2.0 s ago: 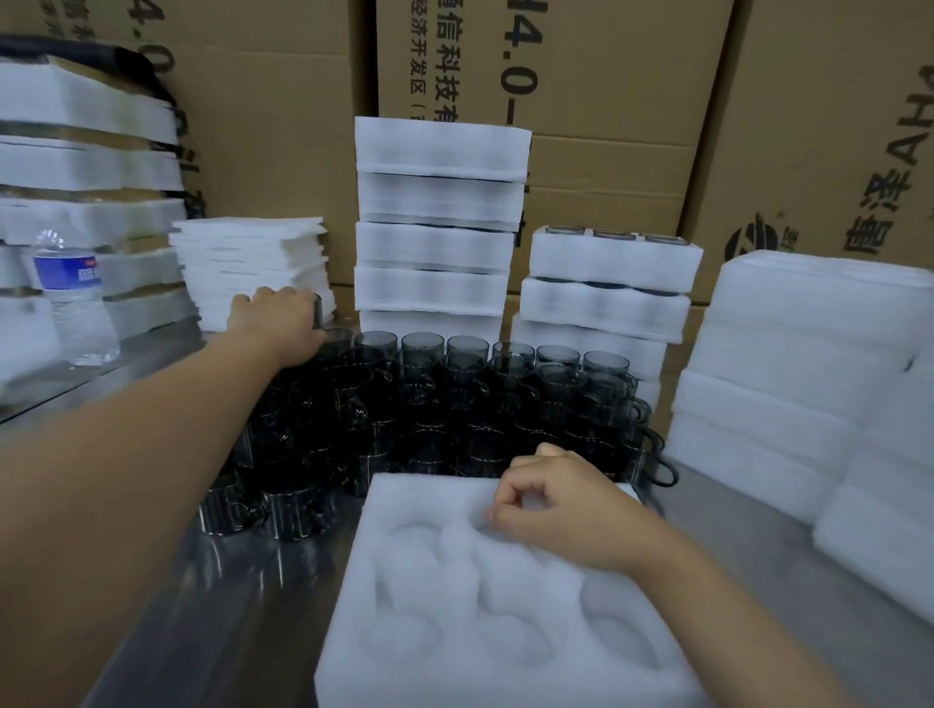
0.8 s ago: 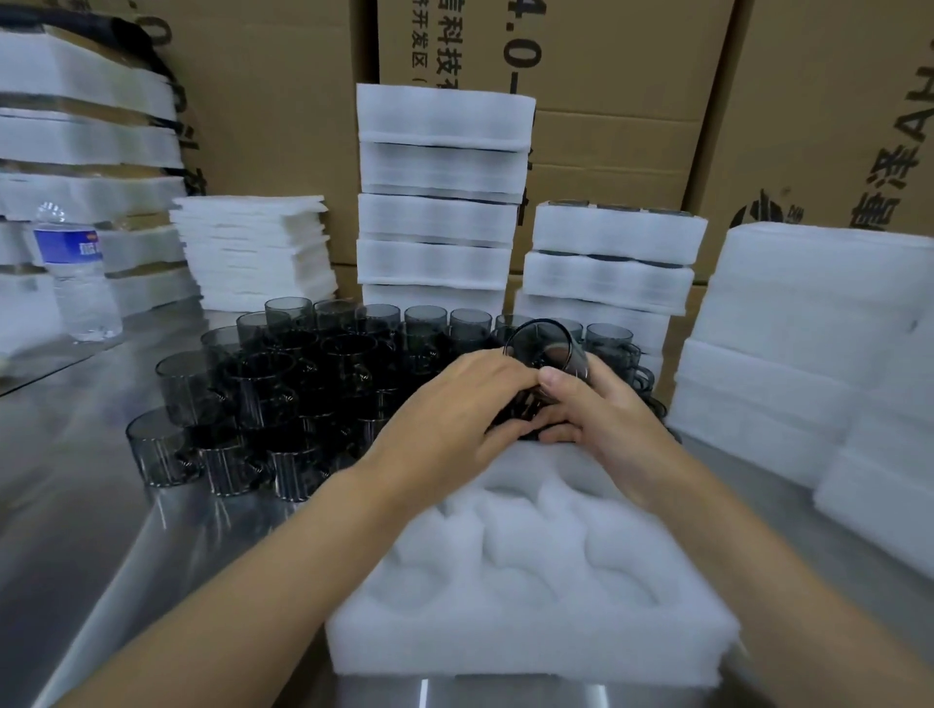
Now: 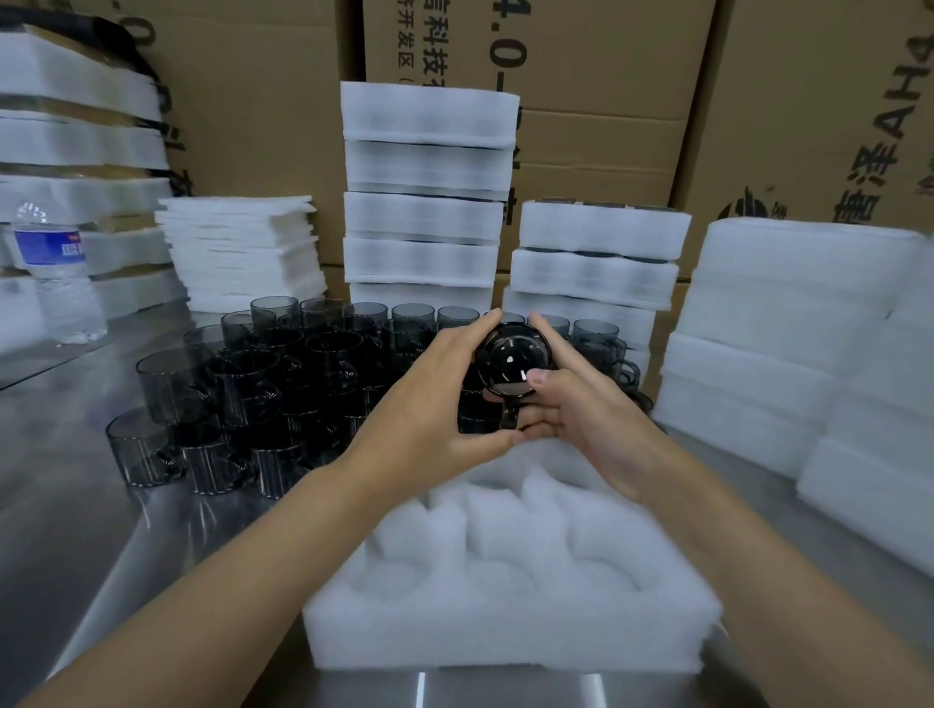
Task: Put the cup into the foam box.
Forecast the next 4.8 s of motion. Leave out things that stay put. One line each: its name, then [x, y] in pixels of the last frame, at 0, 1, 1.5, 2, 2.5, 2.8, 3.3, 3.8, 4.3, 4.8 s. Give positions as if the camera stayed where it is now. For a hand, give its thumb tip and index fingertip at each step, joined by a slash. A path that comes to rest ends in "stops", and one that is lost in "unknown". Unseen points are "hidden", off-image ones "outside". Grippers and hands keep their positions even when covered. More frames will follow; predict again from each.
smoky glass cup with handle: [514, 362] [514, 371] [513, 368] [513, 366] [515, 356] [475, 419] [406, 432] [407, 452] [404, 464] [403, 465]
left hand: [518, 434]/[498, 306] [516, 440]/[507, 318] [526, 445]/[503, 318] [510, 435]/[508, 318] [484, 393]/[480, 281] [472, 458]/[483, 384] [445, 447]/[428, 389] [456, 456]/[435, 421] [498, 397]/[499, 381] [503, 467]/[495, 432]
right hand: [518, 381]/[523, 309] [538, 348]/[508, 326] [542, 341]/[507, 337] [530, 345]/[516, 325] [529, 339]/[530, 347] [492, 385]/[485, 400] [510, 355]/[484, 384] [515, 366]/[483, 392] [513, 354]/[489, 389] [526, 350]/[501, 395]

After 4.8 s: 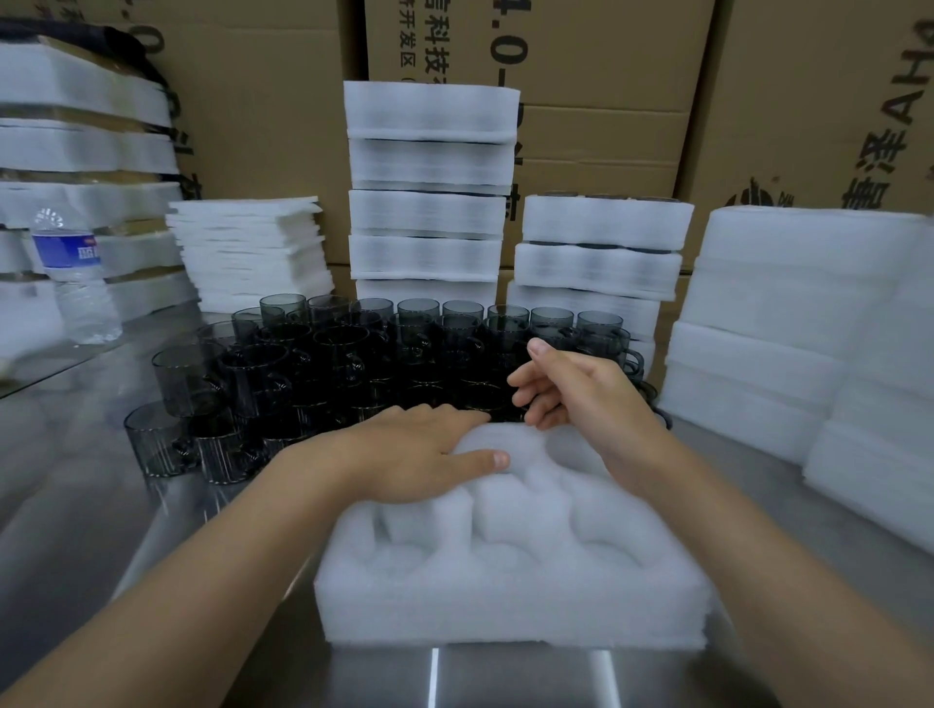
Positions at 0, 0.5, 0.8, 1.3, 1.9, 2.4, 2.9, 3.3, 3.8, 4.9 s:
smoky glass cup with handle: [341, 352] [341, 352] [344, 353] [347, 354] [488, 369] [505, 383] [501, 376] [515, 383] [517, 383] [514, 393]
left hand: [507, 453]/[500, 421] [499, 394]/[478, 403] [402, 374]/[378, 313] [371, 383]/[364, 313] [503, 405]/[516, 330] [505, 428]/[533, 322] [515, 454]/[507, 306] [512, 433]/[515, 319] [528, 436]/[507, 349] [526, 432]/[499, 304]
right hand: [528, 337]/[505, 382] [527, 342]/[506, 392] [523, 345]/[505, 397] [520, 347]/[502, 400] [528, 332]/[505, 366] [525, 346]/[507, 359] [520, 358]/[499, 339] [529, 327]/[516, 348] [537, 325]/[506, 360] [525, 351]/[517, 379]

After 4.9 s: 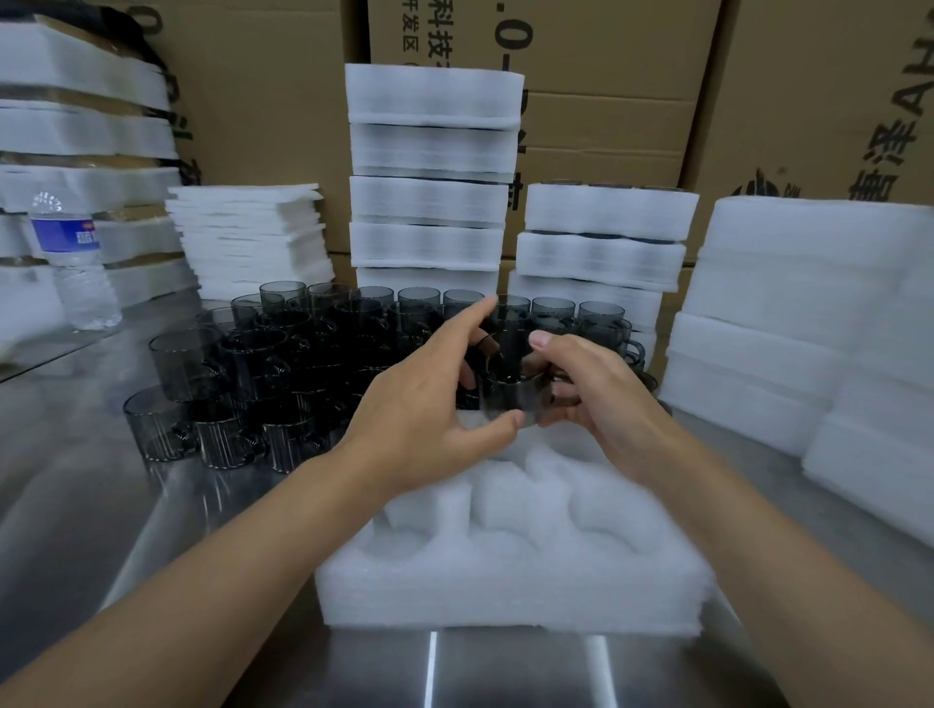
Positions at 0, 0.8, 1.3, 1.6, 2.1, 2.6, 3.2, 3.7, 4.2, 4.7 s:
smoky glass cup with handle: [514, 380] [501, 414] [500, 421] [501, 425] [499, 428] [496, 432] stops
left hand: [525, 420]/[501, 290] [490, 429]/[520, 332] [502, 418]/[524, 351] [498, 390]/[512, 361] [497, 387]/[515, 391] [505, 408]/[524, 397] [503, 402]/[522, 409] [505, 431]/[518, 406] [481, 410]/[515, 410] [487, 412]/[511, 410]
right hand: [526, 339]/[517, 367] [511, 363]/[519, 390] [511, 367]/[506, 384] [508, 371]/[505, 393] [501, 378]/[513, 406] [492, 389]/[503, 409] [497, 404]/[504, 397] [496, 426]/[513, 428] [488, 433]/[480, 429] [522, 453]/[484, 417]

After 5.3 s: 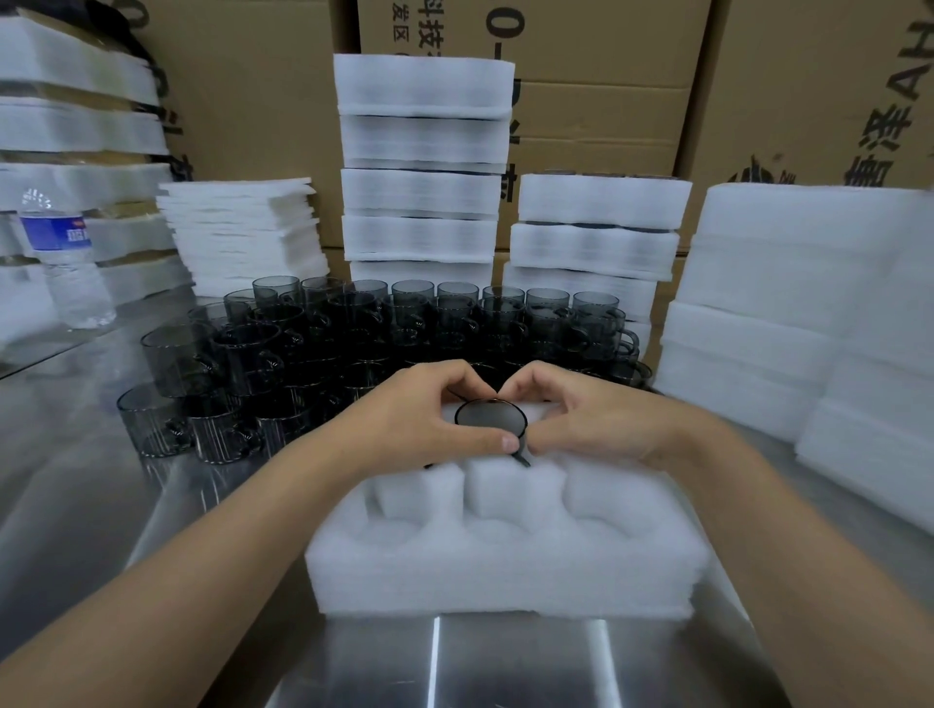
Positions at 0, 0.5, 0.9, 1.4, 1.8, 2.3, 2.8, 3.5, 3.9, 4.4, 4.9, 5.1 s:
smoky glass cup with handle: [248, 355] [248, 355] [248, 355] [248, 355] [325, 355] [444, 356] [491, 372] [505, 361] [503, 364] [501, 362] stops
left hand: [521, 444]/[502, 405] [519, 445]/[500, 416] [520, 446]/[499, 414] [419, 318]/[381, 278] [278, 351]/[251, 316] [456, 341]/[448, 321] [495, 386]/[490, 367] [473, 401]/[470, 316] [487, 400]/[482, 329] [479, 388]/[478, 318] stops
right hand: [516, 449]/[495, 408] [507, 450]/[493, 413] [493, 429]/[494, 416] [482, 428]/[483, 409] [479, 435]/[490, 414] [497, 359]/[493, 399] [508, 339]/[496, 373] [527, 349]/[504, 363] [527, 358]/[507, 354] [528, 355]/[502, 331] [526, 339]/[502, 350] [523, 340]/[501, 355]

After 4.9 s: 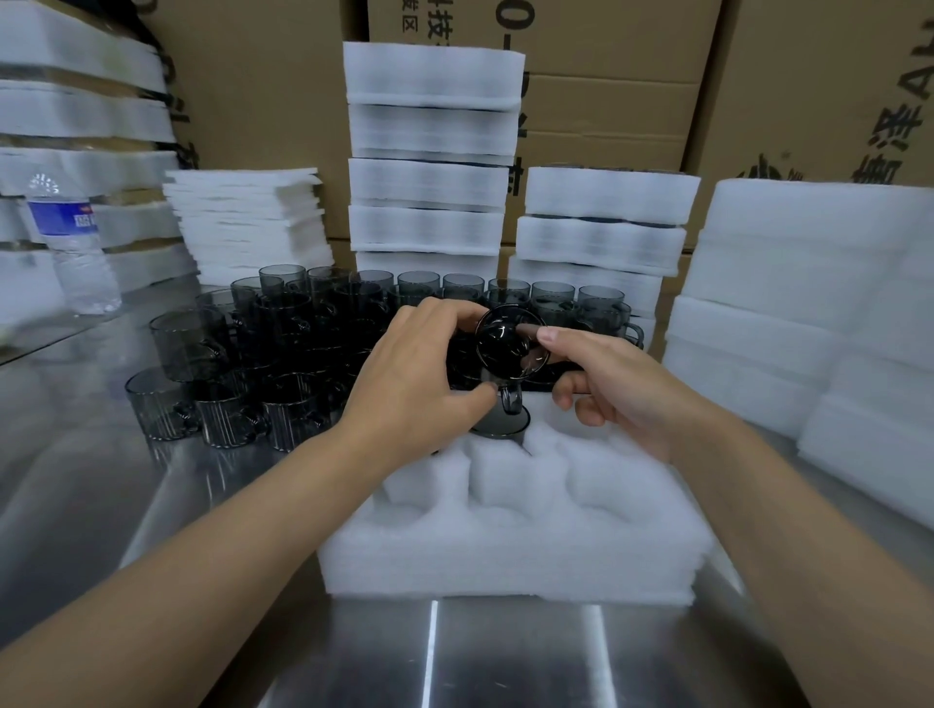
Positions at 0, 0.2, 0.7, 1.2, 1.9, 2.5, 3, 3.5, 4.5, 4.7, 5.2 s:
smoky glass cup with handle: [511, 343] [511, 344] [555, 358] [578, 392] [580, 399] [583, 405] [583, 405] [580, 407] [580, 415] stops
left hand: [493, 378]/[488, 311] [491, 378]/[487, 311] [515, 389]/[517, 328] [498, 395]/[536, 348] [502, 398]/[533, 363] [505, 400]/[534, 369] [525, 423]/[569, 380] [532, 438]/[568, 386] [531, 435]/[562, 397] [530, 432]/[566, 398] [532, 432]/[566, 411]
right hand: [534, 328]/[508, 339] [530, 329]/[507, 344] [576, 311]/[537, 325] [582, 343]/[599, 381] [591, 361]/[648, 384] [594, 365]/[640, 399] [579, 368]/[628, 397] [573, 345]/[589, 399] [567, 373]/[591, 402] [567, 374]/[593, 414] [561, 383]/[599, 426]

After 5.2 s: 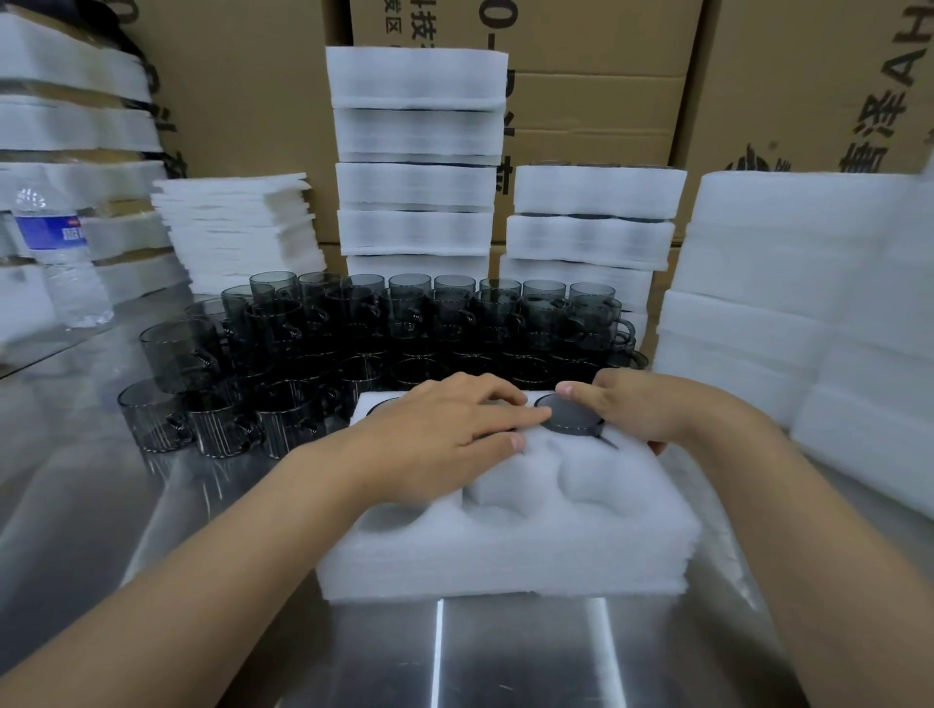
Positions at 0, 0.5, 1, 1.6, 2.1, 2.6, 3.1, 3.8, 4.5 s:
smoky glass cup with handle: [175, 353] [175, 353] [175, 353] [175, 353] [177, 354] [178, 354] [260, 265] [474, 354] [484, 361]
left hand: [524, 431]/[558, 409] [526, 432]/[557, 427] [526, 434]/[558, 427] [518, 429]/[551, 413] [256, 314]/[227, 239] [236, 361]/[167, 305] [308, 283]/[226, 183] [492, 392]/[488, 283] [510, 411]/[496, 283]
right hand: [553, 381]/[593, 422] [551, 382]/[603, 420] [536, 385]/[583, 402] [564, 378]/[562, 346] [535, 382]/[586, 405] [535, 383]/[587, 405] [538, 381]/[591, 413] [489, 313]/[481, 331] [501, 339]/[485, 327]

